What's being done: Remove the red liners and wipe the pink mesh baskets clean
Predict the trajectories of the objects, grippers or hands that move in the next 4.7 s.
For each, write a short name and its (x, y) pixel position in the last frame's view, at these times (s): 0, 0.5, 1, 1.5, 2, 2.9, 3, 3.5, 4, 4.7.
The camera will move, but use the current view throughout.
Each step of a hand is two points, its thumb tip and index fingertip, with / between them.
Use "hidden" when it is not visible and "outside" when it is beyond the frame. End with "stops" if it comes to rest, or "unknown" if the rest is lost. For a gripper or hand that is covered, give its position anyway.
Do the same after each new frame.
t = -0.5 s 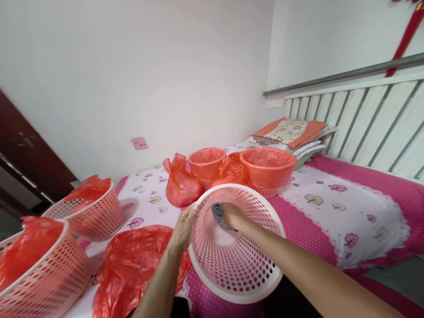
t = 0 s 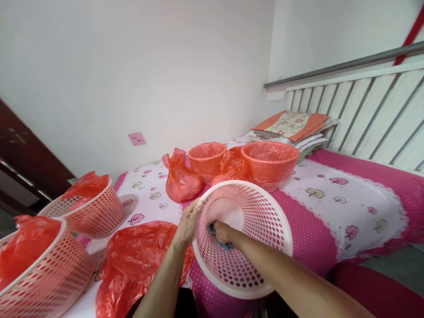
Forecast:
light pink mesh basket: (241, 238) (243, 238) (242, 233) (243, 240) (244, 240) (240, 240) (241, 240) (240, 233) (234, 231) (238, 244)
gray cleaning cloth: (222, 226) (223, 245) (252, 306) hidden hidden (250, 238) (264, 225) (246, 276) (226, 281) (216, 226)
left hand: (204, 200)/(212, 198) (205, 200)/(214, 197) (207, 200)/(215, 197) (207, 200)/(215, 198) (206, 201)/(214, 199) (205, 201)/(212, 197) (205, 201)/(212, 197) (205, 200)/(209, 196) (200, 215)/(198, 201) (201, 223)/(201, 204)

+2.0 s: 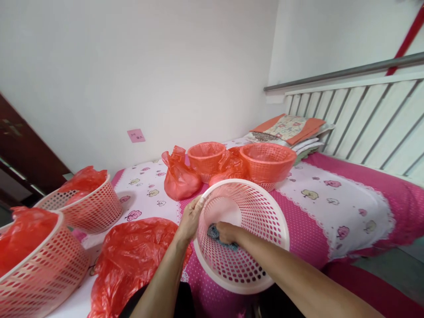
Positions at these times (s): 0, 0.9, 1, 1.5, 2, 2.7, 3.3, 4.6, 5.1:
light pink mesh basket: (240, 235) (236, 235) (238, 235) (237, 228) (231, 226) (235, 239) (237, 241) (236, 244) (238, 247)
gray cleaning cloth: hidden (247, 232) (260, 221) (241, 270) (222, 274) (213, 223) hidden (245, 231) (234, 246)
left hand: (205, 196)/(213, 195) (204, 197)/(211, 194) (204, 196)/(210, 193) (204, 196)/(208, 193) (198, 210)/(196, 197) (199, 218)/(200, 200) (202, 221)/(204, 200) (203, 217)/(202, 201) (203, 218)/(203, 204)

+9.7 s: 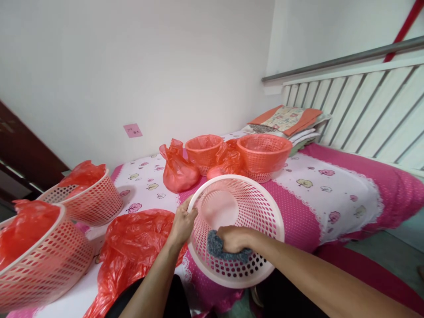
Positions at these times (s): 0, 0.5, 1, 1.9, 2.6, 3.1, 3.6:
light pink mesh basket: (235, 231) (235, 223) (231, 226) (231, 222) (237, 225) stops
gray cleaning cloth: (225, 248) (220, 282) (268, 210) (273, 215) (234, 219) (216, 220) hidden
left hand: (200, 209)/(204, 194) (203, 205)/(204, 195) (200, 200)/(197, 196) (199, 210)/(198, 195) (200, 213)/(202, 195) stops
right hand: (229, 252)/(225, 253) (240, 280)/(231, 272) (272, 210)/(270, 205) (278, 214)/(276, 208) unknown

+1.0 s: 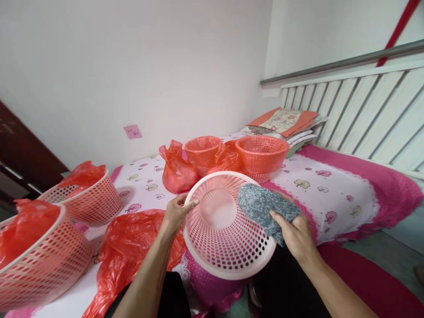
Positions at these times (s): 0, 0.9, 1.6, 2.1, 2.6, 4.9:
light pink mesh basket: (229, 225) (229, 221) (235, 224) (235, 224) (235, 224) (238, 226)
gray cleaning cloth: (265, 209) (270, 214) (232, 219) (215, 221) hidden hidden
left hand: (199, 200)/(196, 196) (198, 210)/(197, 195) (199, 213)/(201, 195) (200, 212)/(203, 195) (199, 214)/(203, 197) (201, 216)/(208, 196)

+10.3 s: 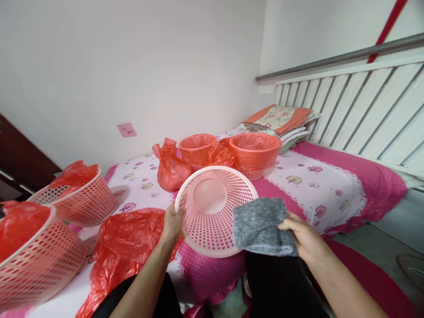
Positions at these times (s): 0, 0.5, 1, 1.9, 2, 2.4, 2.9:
light pink mesh basket: (216, 211) (203, 208) (203, 205) (204, 204) (204, 204) (206, 204) (212, 203)
left hand: (187, 207)/(186, 198) (175, 206)/(175, 198) (177, 199)/(176, 192) (182, 196)/(180, 187) (182, 196)/(180, 188) (184, 197)/(181, 189) (190, 196)/(185, 190)

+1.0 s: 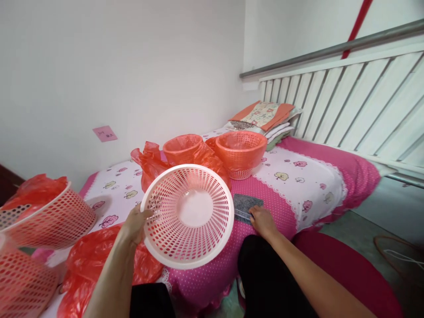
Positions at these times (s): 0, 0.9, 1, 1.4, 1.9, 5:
light pink mesh basket: (188, 216) (190, 214) (190, 214) (192, 214) (198, 213) (196, 228)
gray cleaning cloth: (248, 208) (248, 208) (248, 209) (249, 209) (251, 212) (195, 207)
left hand: (158, 213)/(157, 204) (163, 209)/(162, 198) (163, 209)/(162, 198) (165, 210)/(163, 199) (171, 209)/(167, 201) (158, 198)/(169, 192)
right hand: (252, 215)/(248, 215) (244, 212)/(239, 212) (245, 209)/(241, 211) (238, 207)/(234, 204) (234, 214)/(232, 203) (195, 208)/(193, 209)

